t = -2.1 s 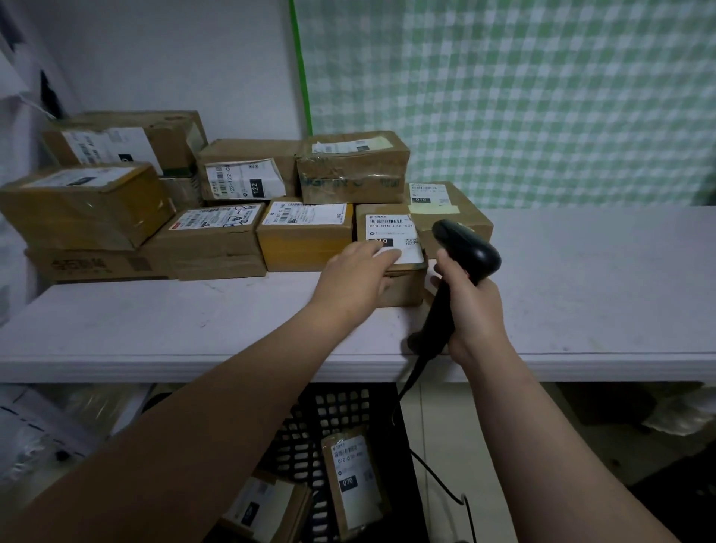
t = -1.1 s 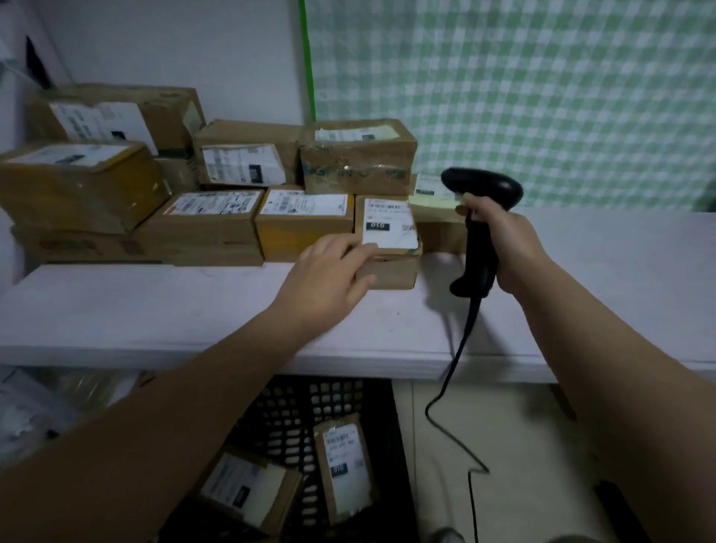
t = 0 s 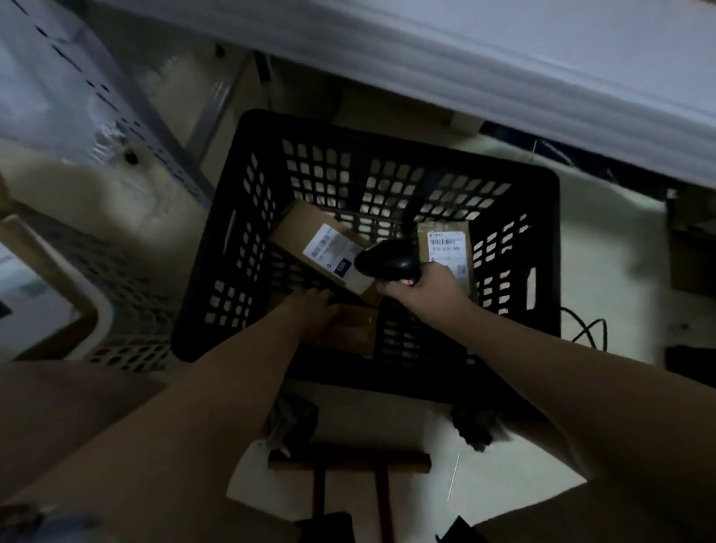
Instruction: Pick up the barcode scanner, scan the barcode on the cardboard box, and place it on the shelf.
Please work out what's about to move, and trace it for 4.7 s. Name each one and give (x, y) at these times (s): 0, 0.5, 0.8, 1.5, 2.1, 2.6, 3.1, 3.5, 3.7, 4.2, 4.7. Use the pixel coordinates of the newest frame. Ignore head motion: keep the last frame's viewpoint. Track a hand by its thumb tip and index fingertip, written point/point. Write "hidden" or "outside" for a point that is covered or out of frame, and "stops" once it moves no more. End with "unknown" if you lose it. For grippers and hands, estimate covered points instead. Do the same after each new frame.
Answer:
black barcode scanner: (394, 265) (398, 257) (414, 227) outside outside outside outside outside outside hidden hidden
long cardboard box labeled 010: (336, 328) (332, 305) (337, 289) outside outside hidden hidden hidden hidden hidden hidden
left hand: (325, 340)/(343, 300) (320, 330)/(338, 277) (324, 318)/(348, 237) outside (424, 30)/outside outside outside outside outside unknown
right hand: (378, 283)/(390, 292) (382, 274)/(394, 283) (388, 247)/(396, 253) outside outside outside outside outside outside unknown

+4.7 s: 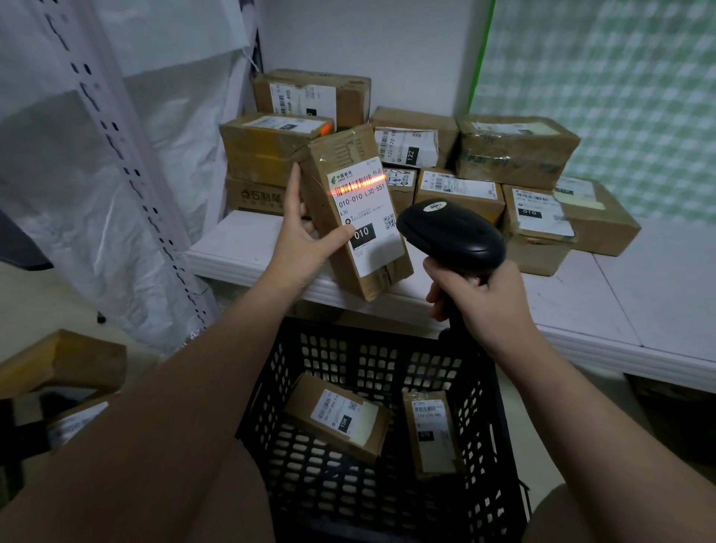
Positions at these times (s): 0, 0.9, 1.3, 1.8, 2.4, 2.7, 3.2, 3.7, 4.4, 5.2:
black barcode scanner: (453, 252) (443, 254) (444, 231) (509, 191) (499, 200) (492, 208) (423, 351) (383, 402) (384, 394) (436, 294)
long cardboard box labeled 010: (354, 213) (349, 210) (366, 239) (393, 158) (391, 154) (387, 151) (402, 148) stops
cardboard box labeled 15H: (337, 415) (337, 415) (337, 415) (337, 415) (337, 415) (337, 415) (337, 415) (337, 416) (337, 435) (350, 333)
left hand: (350, 232)/(296, 169) (345, 229)/(287, 176) (363, 231)/(311, 218) (395, 129)/(344, 170) (408, 166)/(419, 120) (406, 163)/(413, 121) (351, 349)/(350, 331) (330, 428)/(343, 389) (331, 449)/(343, 393) (323, 382)/(363, 283)
right hand: (427, 265)/(430, 278) (414, 273)/(423, 281) (413, 240)/(431, 249) (486, 180)/(485, 205) (477, 192)/(476, 207) (468, 201)/(469, 210) (402, 360)/(417, 376) (375, 420)/(384, 422) (375, 406)/(383, 412) (417, 345)/(406, 299)

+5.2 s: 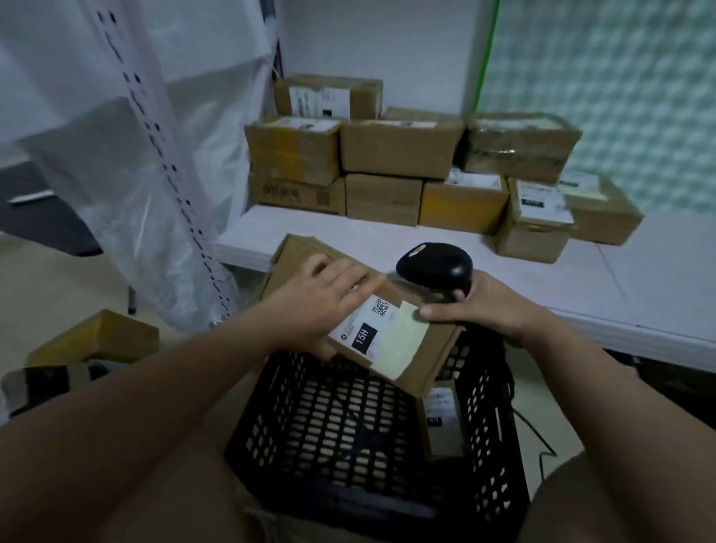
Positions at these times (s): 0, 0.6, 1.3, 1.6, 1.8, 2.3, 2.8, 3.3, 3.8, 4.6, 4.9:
black barcode scanner: (436, 272) (472, 240) (441, 237) (443, 237) (438, 239) (439, 239) (539, 171) (563, 74) (541, 81) (500, 149) (471, 375)
cardboard box labeled 15H: (360, 316) (388, 214) (348, 202) (348, 200) (347, 200) (349, 201) (385, 115) (466, 28) (459, 70) (444, 99) (444, 99)
left hand: (336, 355)/(372, 265) (366, 234)/(364, 234) (357, 235)/(325, 224) (358, 231)/(324, 221) (358, 230)/(325, 220) (358, 230)/(325, 221) (398, 140)/(361, 144) (474, 39)/(443, 73) (407, 67)/(395, 55) (425, 153)/(420, 134) (401, 346)/(402, 340)
right hand: (419, 316)/(410, 278) (433, 253)/(443, 253) (421, 252)/(421, 268) (420, 250)/(424, 274) (415, 255)/(419, 263) (418, 253)/(418, 264) (494, 167)/(516, 167) (534, 35)/(536, 50) (520, 50)/(526, 71) (462, 135)/(461, 155) (468, 410)/(466, 404)

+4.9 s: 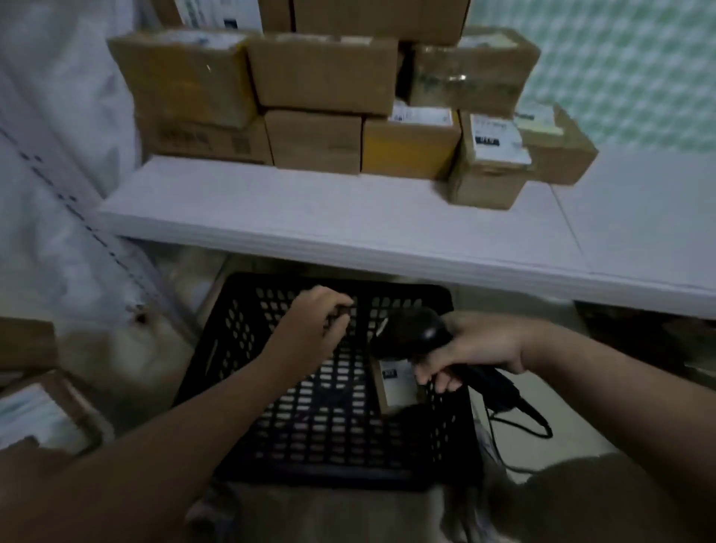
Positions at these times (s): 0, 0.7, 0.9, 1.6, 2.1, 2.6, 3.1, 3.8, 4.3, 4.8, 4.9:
black barcode scanner: (425, 344) (432, 373) (431, 369) (424, 357) (380, 241) (379, 222) (383, 225) (389, 219) (673, 125) outside (689, 72)
small cardboard box labeled 070: (398, 383) (390, 386) (391, 386) (362, 394) (318, 311) (249, 176) (260, 185) (295, 183) (547, 15) (656, 26) (625, 43)
left hand: (348, 315)/(349, 307) (380, 407)/(364, 396) (397, 410)/(378, 412) (347, 423)/(347, 421) (293, 353)/(272, 332) (276, 244)/(235, 226) (285, 244)/(244, 228) (302, 249)/(276, 225) (474, 118)/(429, 81) (526, 64)/(518, 20) (516, 64)/(516, 11)
right hand: (422, 382)/(421, 377) (441, 394)/(438, 385) (439, 391)/(436, 383) (414, 377)/(426, 366) (356, 260)/(370, 266) (344, 235)/(361, 276) (348, 242)/(364, 262) (351, 245)/(358, 237) (598, 121)/(591, 104) (679, 38)/(684, 49) (647, 50)/(651, 65)

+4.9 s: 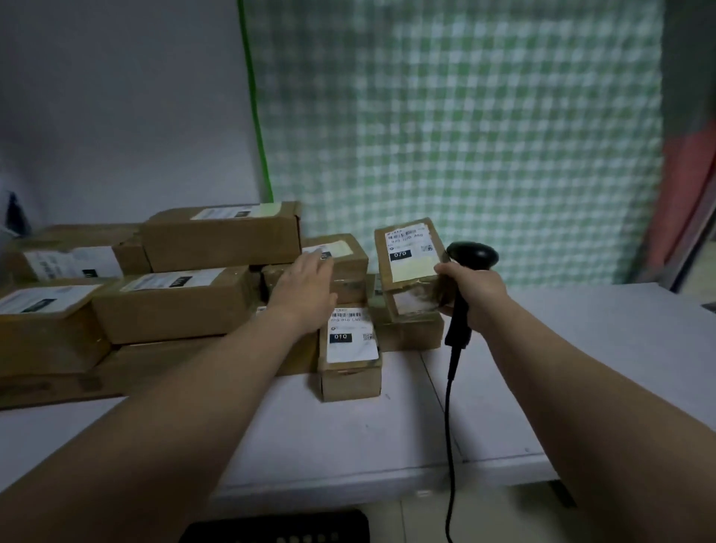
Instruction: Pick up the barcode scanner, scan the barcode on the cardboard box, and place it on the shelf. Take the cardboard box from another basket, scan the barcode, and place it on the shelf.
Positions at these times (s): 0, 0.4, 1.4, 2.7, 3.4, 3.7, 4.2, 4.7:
black barcode scanner: (467, 278) (446, 291) outside outside outside outside outside outside
small cardboard box labeled 070: (412, 266) (396, 288) (400, 307) stops
black plastic crate: (280, 528) (280, 528) (280, 528) (359, 533) (447, 493) (472, 485) (398, 480) (398, 480)
left hand: (339, 287)/(330, 249) (341, 285)/(331, 256) outside outside outside outside/(330, 518) outside outside
right hand: (431, 268)/(442, 272) (416, 284)/(424, 289) outside outside outside outside outside outside

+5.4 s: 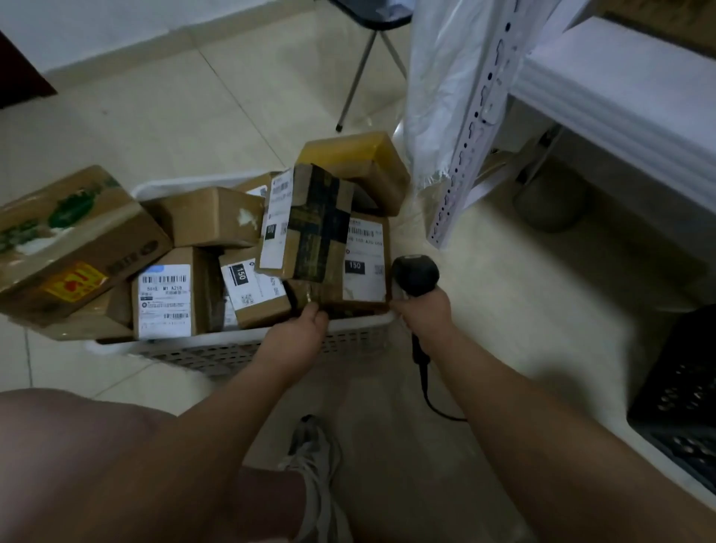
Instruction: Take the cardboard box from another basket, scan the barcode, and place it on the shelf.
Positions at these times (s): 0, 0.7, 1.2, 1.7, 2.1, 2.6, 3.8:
black barcode scanner: (416, 286) (542, 383) (683, 480) outside outside outside hidden
white plastic basket of parcels: (241, 286) (341, 316) (450, 334) (526, 359) (545, 367) (553, 376) (553, 376)
green-printed cardboard box with fragile sticker: (73, 241) (73, 241) (73, 241) (73, 241) (73, 241) (509, 264) outside
left hand: (309, 334)/(320, 310) (366, 409)/(380, 381) (467, 434)/(484, 411) (573, 484)/(600, 466) (612, 501)/(636, 490) (694, 420)/(702, 352) unknown
right hand: (389, 303)/(400, 295) (511, 400)/(531, 391) (640, 485)/(672, 484) outside outside outside unknown

